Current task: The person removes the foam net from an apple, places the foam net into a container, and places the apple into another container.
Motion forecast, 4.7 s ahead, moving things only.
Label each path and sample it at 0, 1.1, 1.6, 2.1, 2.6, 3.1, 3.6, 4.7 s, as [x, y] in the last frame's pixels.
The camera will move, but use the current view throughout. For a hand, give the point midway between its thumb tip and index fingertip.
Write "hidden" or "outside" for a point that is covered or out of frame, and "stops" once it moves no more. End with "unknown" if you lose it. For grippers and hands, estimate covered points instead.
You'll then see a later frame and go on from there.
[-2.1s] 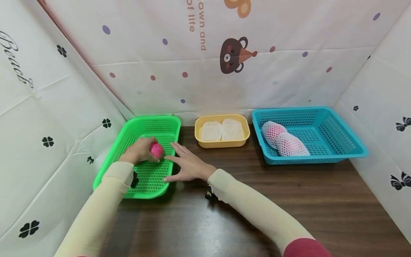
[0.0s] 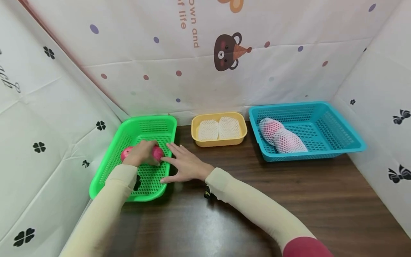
left hand: [159, 156] [156, 139] [160, 127] [168, 120] [182, 118] [198, 119] [217, 123] [248, 134]
right hand: [161, 171] [186, 137] [200, 130] [218, 120] [238, 111] [251, 108] [262, 114] [276, 124]

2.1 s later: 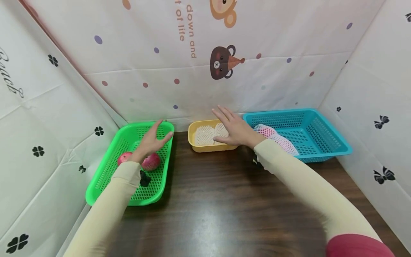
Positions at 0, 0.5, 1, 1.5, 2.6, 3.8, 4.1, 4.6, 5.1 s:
white foam net: [284, 146] [284, 146] [284, 146] [284, 146] [284, 146] [284, 146] [274, 147] stops
left hand: [167, 125] [179, 123] [195, 124] [213, 128] [243, 138] [261, 146] unknown
right hand: [214, 125] [233, 116] [245, 114] [256, 119] [268, 129] [277, 138] [280, 143] [283, 145] [283, 146]

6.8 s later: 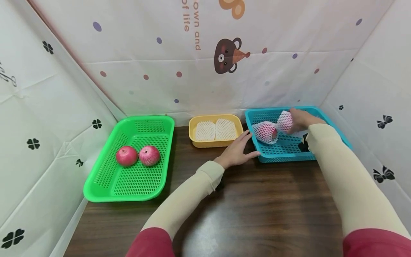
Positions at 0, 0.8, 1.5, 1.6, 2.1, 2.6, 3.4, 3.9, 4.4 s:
pink-red apple: [287, 122] [289, 113] [284, 106] [281, 106] [271, 105] [263, 109] [249, 116] [239, 121] [233, 129]
white foam net: [286, 122] [287, 113] [282, 106] [280, 106] [270, 106] [262, 109] [248, 116] [239, 121] [233, 129]
left hand: [258, 143] [249, 138] [237, 138] [235, 137] [225, 134] [216, 135] [210, 135] [205, 136] [201, 137]
right hand: [291, 123] [292, 113] [288, 106] [286, 106] [274, 106] [264, 109] [250, 115] [239, 121] [232, 129]

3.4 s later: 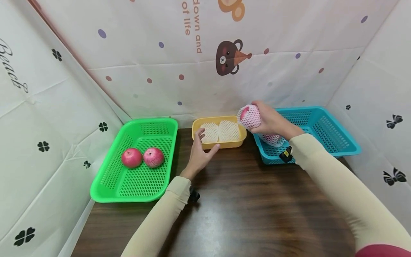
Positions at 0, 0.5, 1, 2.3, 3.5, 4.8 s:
pink-red apple: [251, 117] [241, 122] [235, 130] [221, 144] [213, 153] [209, 159]
white foam net: [250, 117] [241, 122] [235, 130] [221, 144] [213, 153] [209, 159]
left hand: [213, 136] [208, 137] [203, 139] [201, 144] [198, 147] [194, 151]
right hand: [252, 116] [241, 122] [234, 130] [223, 144] [215, 154] [210, 159]

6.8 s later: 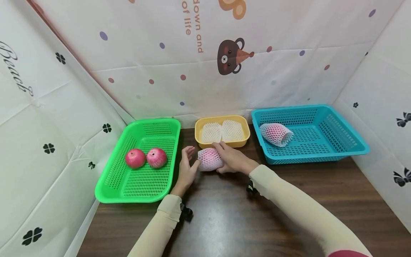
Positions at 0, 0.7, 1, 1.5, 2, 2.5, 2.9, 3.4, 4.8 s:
white foam net: [211, 159] [213, 155] [213, 155] [213, 155] [215, 156] [216, 156] [219, 157] [219, 158] [218, 161]
left hand: [197, 154] [194, 153] [193, 153] [196, 153] [201, 154] [207, 156] [210, 157] [210, 160] [212, 162]
right hand: [215, 159] [224, 157] [227, 157] [233, 156] [234, 156] [234, 157] [235, 157] [236, 157] [225, 160]

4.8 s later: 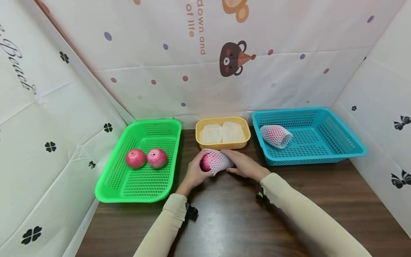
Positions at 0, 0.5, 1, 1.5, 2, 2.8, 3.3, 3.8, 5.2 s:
pink-red apple: [211, 162] [210, 162] [208, 163] [202, 164] [198, 167] stops
white foam net: [218, 161] [217, 161] [216, 162] [214, 162] [212, 160] [207, 134] [206, 128] [219, 123] [230, 127]
left hand: [212, 162] [212, 162] [210, 163] [205, 164] [201, 165] [199, 170] stops
right hand: [225, 161] [223, 161] [223, 160] [224, 159] [224, 156] [216, 134] [215, 132] [224, 126] [230, 134]

